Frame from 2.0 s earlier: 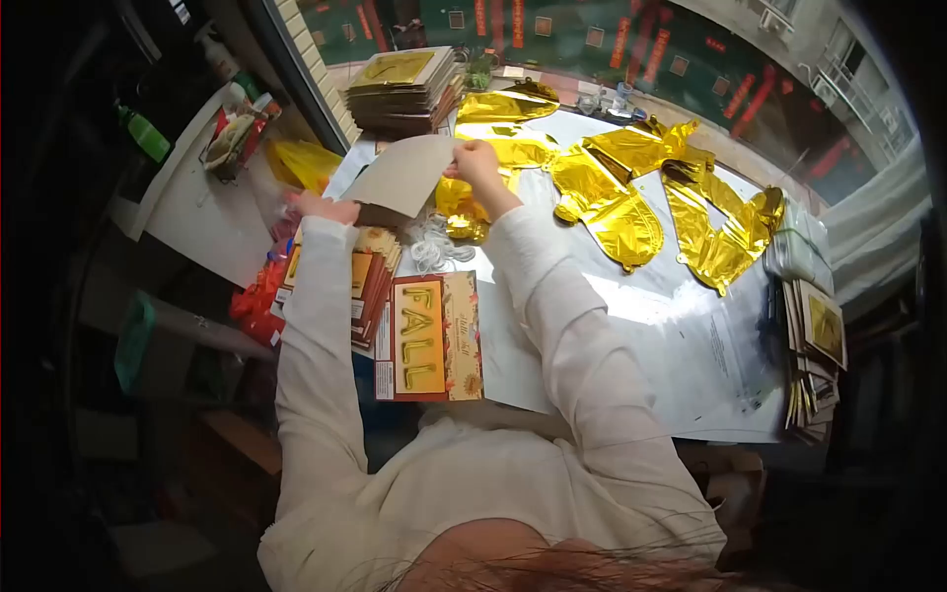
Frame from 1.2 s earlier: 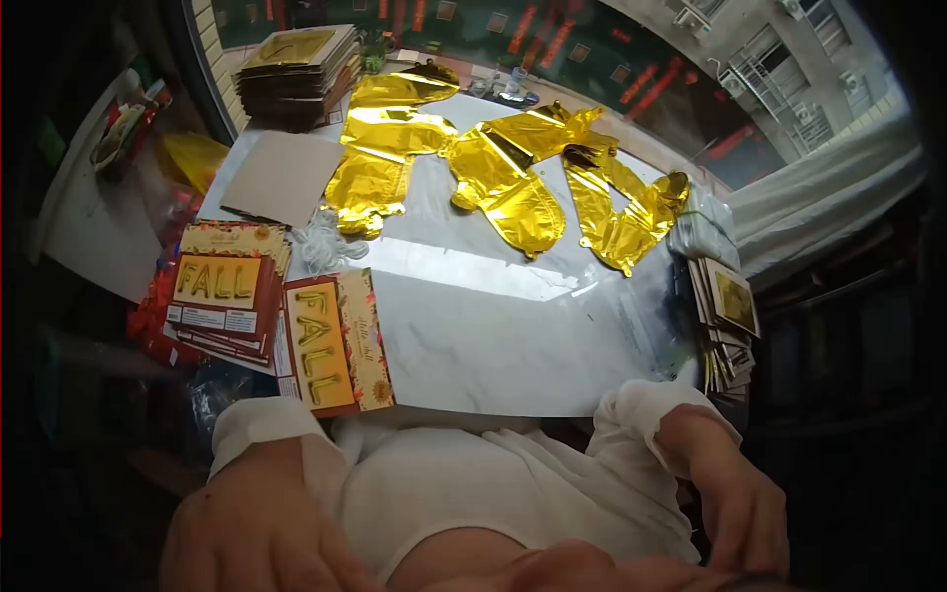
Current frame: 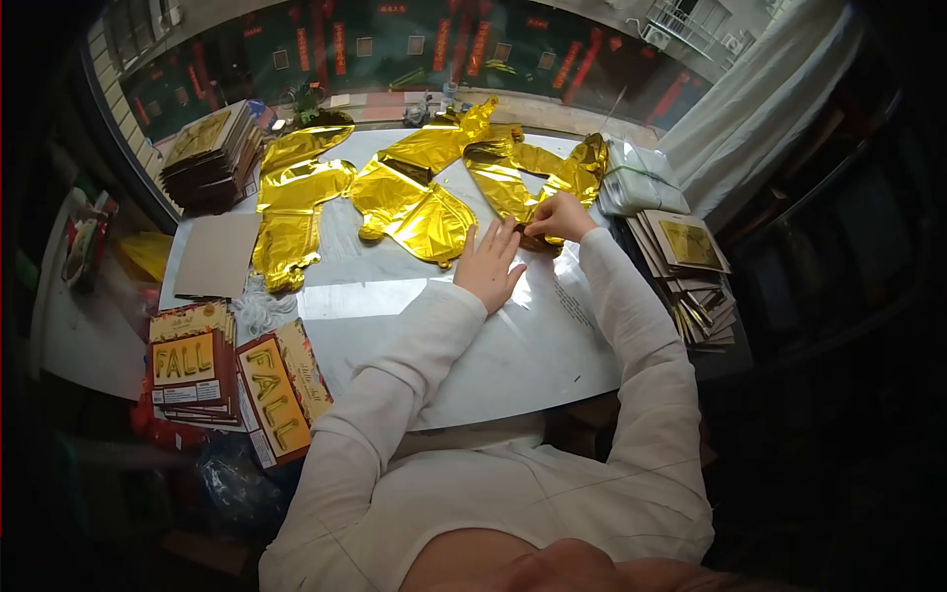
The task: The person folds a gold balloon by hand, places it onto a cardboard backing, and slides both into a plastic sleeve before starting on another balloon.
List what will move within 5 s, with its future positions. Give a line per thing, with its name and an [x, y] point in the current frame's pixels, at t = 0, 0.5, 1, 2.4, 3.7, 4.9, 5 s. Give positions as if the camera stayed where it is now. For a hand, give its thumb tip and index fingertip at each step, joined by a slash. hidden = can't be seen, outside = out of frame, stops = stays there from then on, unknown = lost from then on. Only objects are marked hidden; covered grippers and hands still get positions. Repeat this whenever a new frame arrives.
gold foil letter A balloon: [533, 185] [545, 182] [650, 76] [426, 320] [410, 332] stops
gold foil letter L balloon: [410, 192] [410, 192] [410, 192] [410, 192] [395, 173] stops
left hand: [522, 269]/[516, 234] [522, 269]/[513, 239] [526, 266]/[518, 233] [328, 248]/[324, 201] [373, 261]/[367, 237] [357, 260]/[353, 223] [357, 256]/[353, 215]
right hand: [528, 232]/[537, 226] [592, 134]/[585, 143] [580, 107]/[593, 107] [581, 301]/[571, 290] [370, 226]/[374, 223] stops

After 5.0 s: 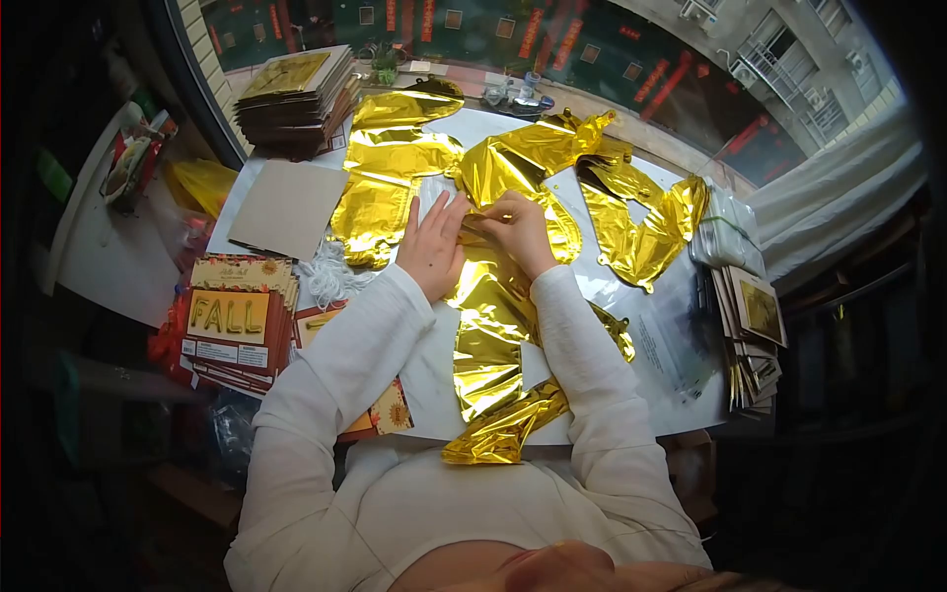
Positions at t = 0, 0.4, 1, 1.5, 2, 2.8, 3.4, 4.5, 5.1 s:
gold foil letter A balloon: [500, 348] [500, 348] [500, 348] [500, 348] [500, 348] [500, 348] [516, 395] [515, 376] [511, 365]
gold foil letter L balloon: [515, 170] [516, 171] [517, 164] [667, 154] [806, 347] [583, 329] [549, 310] [535, 293] [568, 309]
left hand: [454, 246]/[460, 202] [454, 252]/[477, 203] [463, 246]/[482, 207] [470, 263]/[487, 228] [476, 257]/[478, 253] [471, 305]/[455, 274] [455, 326]/[465, 275] [455, 204]/[459, 191] [470, 450]/[496, 400]
right hand: [476, 224]/[485, 219] [477, 225]/[489, 218] [491, 203]/[495, 215] [724, 179]/[702, 159] [822, 388]/[860, 386] [501, 345]/[491, 327] [547, 419]/[564, 389] [583, 403]/[580, 401] [576, 398]/[583, 376]

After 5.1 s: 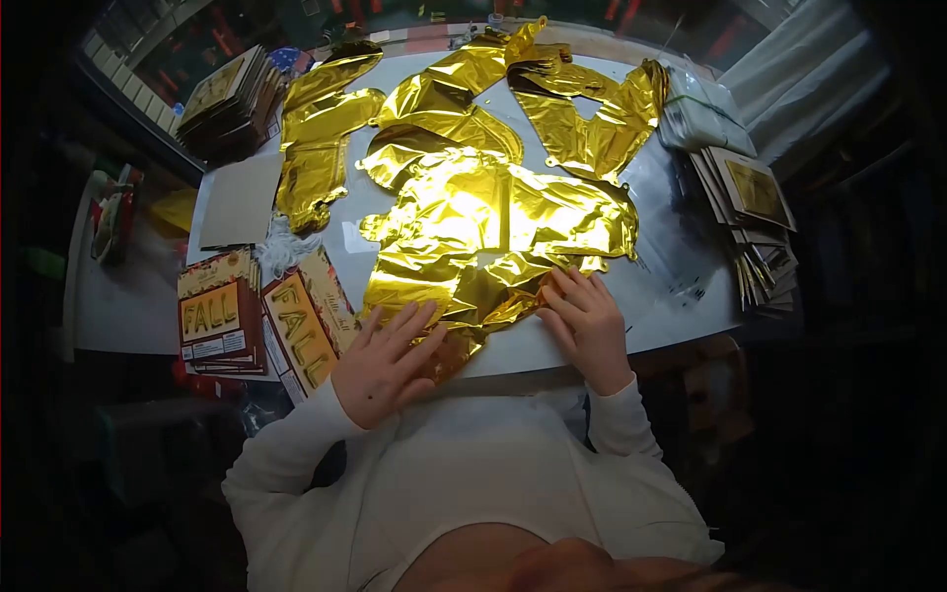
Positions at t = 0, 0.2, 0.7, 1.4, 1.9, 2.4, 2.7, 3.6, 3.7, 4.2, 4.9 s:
gold foil letter A balloon: [466, 292] [459, 303] [475, 314] [476, 320] [484, 321] [489, 315] [487, 314] [471, 316] [472, 315] [445, 324] [328, 385]
left hand: [430, 387]/[441, 328] [424, 399]/[423, 333] [413, 351]/[411, 285] [355, 332]/[354, 311] [367, 391]/[361, 334] [411, 328]/[413, 268] [399, 331]/[402, 274] [398, 340]/[399, 275] [398, 340]/[399, 275] [393, 337]/[391, 264] [304, 251]/[281, 221]
right hand: [542, 314]/[545, 288] [545, 310]/[548, 289] [572, 284]/[585, 258] [556, 298]/[560, 268] [621, 264]/[611, 234] [591, 256]/[579, 216] [590, 255]/[575, 216] [591, 257]/[589, 209] [591, 259]/[586, 213] [591, 249]/[582, 206] [312, 221]/[315, 215]

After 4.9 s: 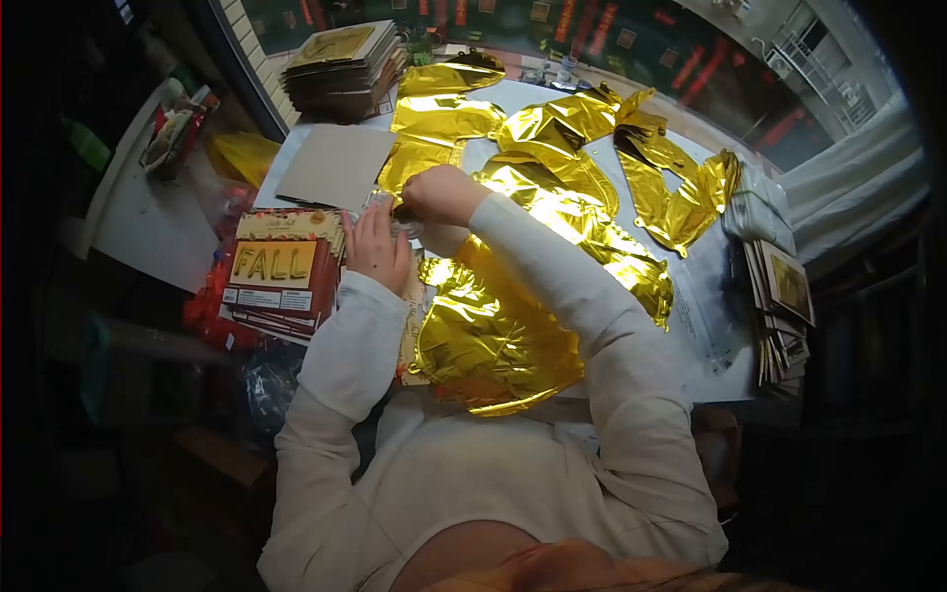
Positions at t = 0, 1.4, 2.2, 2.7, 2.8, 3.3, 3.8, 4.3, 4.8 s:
gold foil letter F balloon: [432, 130] [569, 2] [638, 213] [557, 289] [554, 293] [534, 290] [533, 292] [532, 293] [544, 300]
left hand: [399, 235]/[386, 198] [424, 232]/[401, 197] [495, 270]/[510, 220] [468, 262]/[459, 245] [460, 264]/[455, 238] [444, 252]/[445, 220] [442, 251]/[442, 223] [439, 252]/[440, 223] [426, 410]/[467, 348]

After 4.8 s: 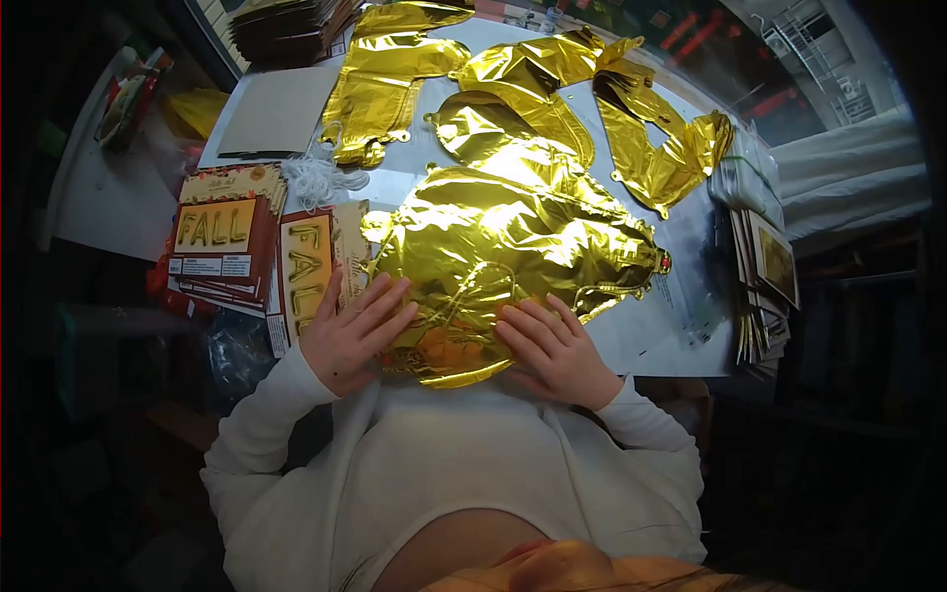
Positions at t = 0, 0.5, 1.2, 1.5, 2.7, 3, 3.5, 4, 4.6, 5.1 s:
gold foil letter F balloon: [503, 259] [515, 258] [514, 264] [523, 257] [512, 240] [517, 240] stops
left hand: [373, 381]/[413, 313] [415, 351]/[428, 331] [397, 349]/[424, 337] [419, 307]/[420, 307] [455, 347]/[426, 269] [457, 343]/[423, 260] [503, 320]/[492, 250] [500, 331]/[493, 258] [500, 330]/[492, 262] [499, 325]/[480, 253]
right hand: [509, 380]/[500, 325] [505, 358]/[508, 339] [559, 328]/[557, 312] [574, 299]/[580, 290] [567, 264]/[576, 241] [567, 264]/[576, 241] [567, 266]/[578, 243] [579, 259]/[584, 239] [604, 277]/[603, 264] [538, 224]/[540, 201]

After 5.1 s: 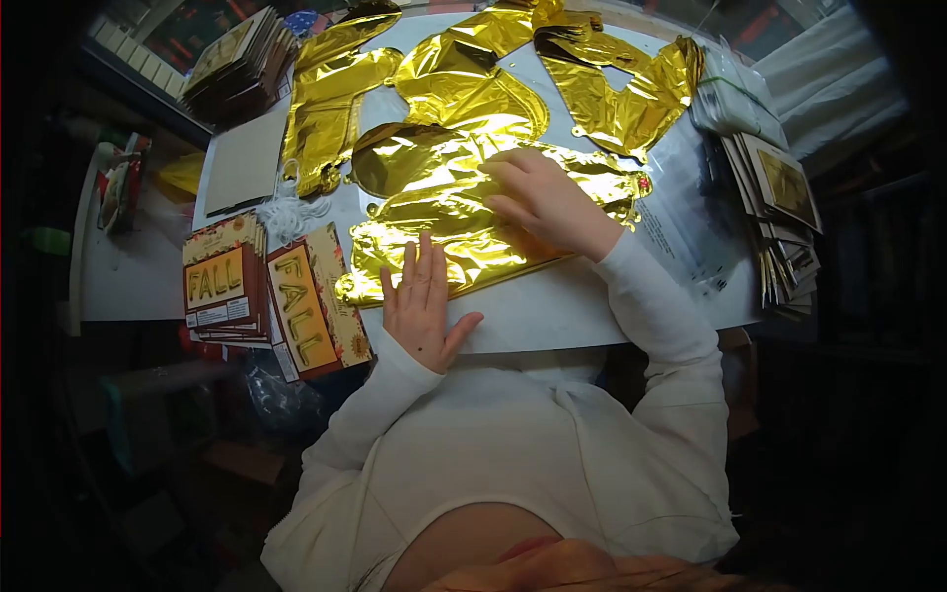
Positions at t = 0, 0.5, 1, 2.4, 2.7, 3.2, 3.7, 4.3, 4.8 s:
left hand: [475, 313]/[436, 248] [398, 317]/[357, 266] [408, 329]/[365, 272] [475, 299]/[452, 243] stops
right hand: [488, 204]/[487, 180] [485, 194]/[487, 185] [490, 198]/[490, 188] [494, 198]/[492, 191] [493, 200]/[494, 190] [481, 355]/[495, 268] [553, 315]/[599, 247] [476, 155]/[488, 124] [518, 204]/[494, 185]

